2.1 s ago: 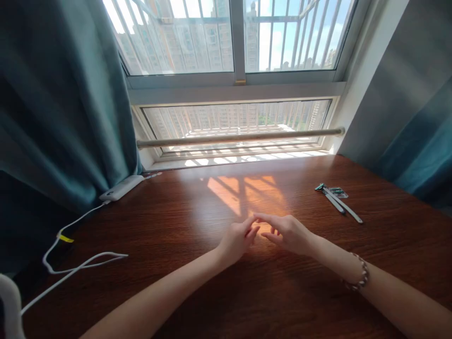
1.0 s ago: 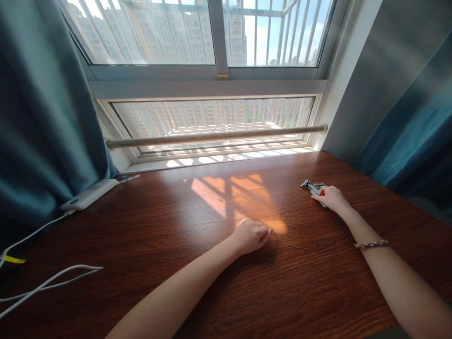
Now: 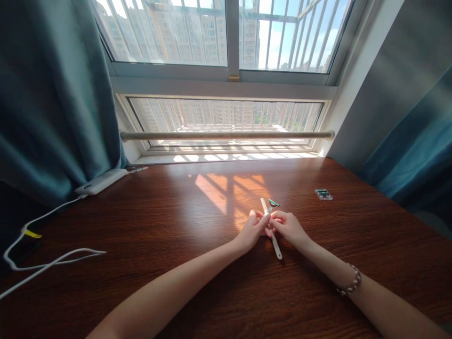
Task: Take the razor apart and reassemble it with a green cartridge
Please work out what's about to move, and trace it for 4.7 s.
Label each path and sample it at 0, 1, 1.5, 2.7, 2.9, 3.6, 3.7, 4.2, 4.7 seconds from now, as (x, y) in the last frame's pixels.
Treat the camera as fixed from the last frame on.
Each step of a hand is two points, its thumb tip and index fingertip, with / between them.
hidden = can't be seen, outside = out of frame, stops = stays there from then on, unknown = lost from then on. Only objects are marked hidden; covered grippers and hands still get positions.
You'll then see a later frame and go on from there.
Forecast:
silver and black razor handle: (269, 218) (239, 205) (221, 207) stops
white toothbrush: (271, 229) (240, 219) (229, 219) (245, 209) (244, 210) (246, 212) (247, 212) (250, 210) (251, 210)
clear case of green cartridges: (324, 194) (318, 194) (252, 201) (260, 199) stops
green razor cartridge: (274, 202) (241, 192) (224, 192) (223, 192) (226, 192) (228, 193) stops
left hand: (270, 214)/(266, 220) (245, 210)/(249, 216) (236, 206)/(238, 212) (227, 202)/(233, 206) (230, 204)/(234, 207) (233, 205)/(233, 208) stops
right hand: (268, 221)/(268, 226) (314, 194)/(324, 186) (249, 204)/(256, 197) (246, 220)/(246, 221) (246, 220)/(246, 220) (247, 218)/(249, 215) (247, 217)/(249, 214) (250, 216)/(251, 211) (251, 212)/(255, 211)

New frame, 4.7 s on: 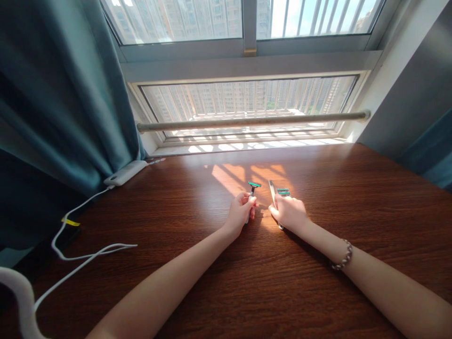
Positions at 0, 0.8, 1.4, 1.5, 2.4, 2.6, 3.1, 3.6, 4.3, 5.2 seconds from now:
silver and black razor handle: (251, 200) (252, 200) (250, 201) (250, 201) (250, 220) (251, 218) (250, 221) (250, 221) (248, 221) (245, 217)
white toothbrush: (275, 202) (276, 204) (277, 202) (277, 202) (274, 193) stops
green razor cartridge: (254, 185) (254, 185) (256, 186) (256, 185) (262, 201) (263, 201) (264, 204) (265, 204) (268, 203) (259, 212)
left hand: (257, 197)/(254, 199) (258, 198)/(254, 201) (257, 199)/(253, 198) (257, 199)/(252, 198) (253, 205)/(261, 222) (253, 209)/(258, 225) (254, 209)/(256, 228) (255, 209)/(255, 229) (253, 209)/(254, 230) (246, 202)/(254, 219)
right hand: (274, 204)/(277, 203) (272, 200)/(280, 195) (278, 205)/(280, 197) (276, 203)/(278, 198) (266, 208)/(258, 196) (267, 211)/(258, 199) (267, 214)/(259, 200) (266, 214)/(259, 200) (269, 215)/(263, 198) (260, 220)/(256, 208)

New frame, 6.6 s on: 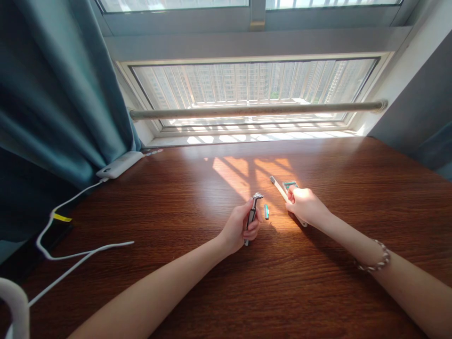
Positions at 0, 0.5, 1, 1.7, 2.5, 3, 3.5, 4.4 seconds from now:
white toothbrush: (287, 200) (286, 183) (294, 218) (289, 208) (287, 215) (294, 206) (284, 209) (283, 208)
left hand: (253, 200)/(261, 220) (261, 206)/(267, 212) (248, 216)/(252, 218) (255, 228)/(258, 226) (251, 216)/(252, 223) (253, 213)/(258, 211) (260, 220)/(266, 219) (261, 223)/(264, 219)
right hand: (291, 203)/(289, 201) (290, 190)/(284, 191) (299, 221)/(297, 225) (297, 214)/(304, 223) (295, 219)/(302, 224) (301, 213)/(302, 217) (293, 218)/(292, 220) (294, 219)/(291, 221)

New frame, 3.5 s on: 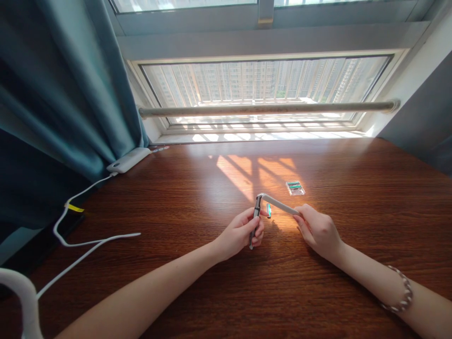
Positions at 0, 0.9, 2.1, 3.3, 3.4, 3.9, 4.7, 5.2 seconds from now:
left hand: (261, 218)/(268, 217) (262, 221)/(266, 217) (256, 213)/(260, 221) (252, 211)/(259, 222) (252, 212)/(260, 222) (254, 212)/(258, 219) (258, 216)/(256, 220) (259, 217)/(256, 219)

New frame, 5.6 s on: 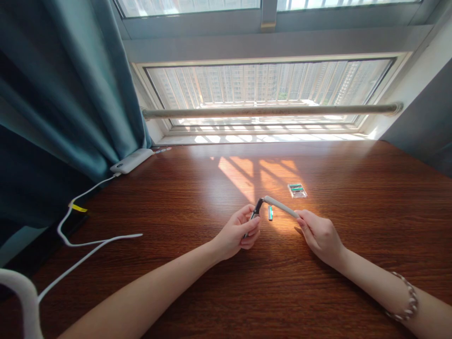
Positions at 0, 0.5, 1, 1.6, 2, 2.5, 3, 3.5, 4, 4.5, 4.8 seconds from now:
silver and black razor handle: (254, 217) (252, 215) (240, 208) (243, 223) (242, 226) (243, 224) (243, 225) (245, 215) stops
white toothbrush: (287, 209) (290, 211) (294, 205) (290, 210) (290, 210) (288, 211) (294, 207) (256, 241) (233, 220) (247, 244) (248, 245)
green razor cartridge: (270, 214) (270, 214) (270, 214) (270, 214) (270, 214) (270, 214) (270, 214) (270, 214) (271, 211) (267, 231) (267, 233)
left hand: (260, 219)/(257, 219) (260, 220)/(257, 218) (245, 202)/(245, 214) (247, 211)/(240, 223) (248, 213)/(239, 220) (246, 211)/(239, 219) (247, 210)/(241, 218) (259, 223)/(262, 234) (247, 206)/(246, 211) (269, 229)/(268, 240) (272, 233)/(269, 241)
right hand: (300, 221)/(293, 220) (299, 222)/(291, 220) (303, 214)/(300, 222) (297, 219)/(295, 218) (297, 220)/(294, 218) (296, 221)/(293, 218) (301, 218)/(291, 216) (260, 249)/(255, 250) (271, 221)/(269, 200) (270, 243)/(274, 214) (271, 247)/(279, 213)

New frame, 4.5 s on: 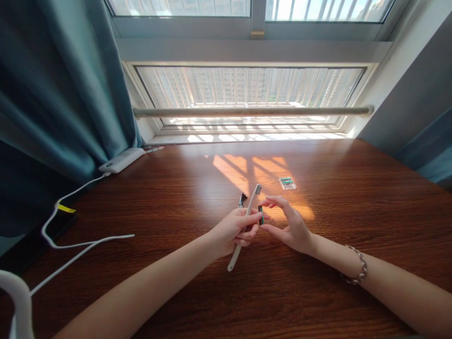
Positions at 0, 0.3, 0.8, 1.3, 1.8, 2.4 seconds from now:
white toothbrush: (244, 228) (245, 228) (245, 227) (249, 223) (250, 217) (252, 212)
green razor cartridge: (261, 216) (262, 217) (261, 218) (274, 196) stops
right hand: (264, 227)/(267, 200) (266, 230)/(272, 199) (264, 232)/(266, 200) (279, 200)/(271, 183) (280, 200)/(272, 181) (281, 198)/(275, 180)

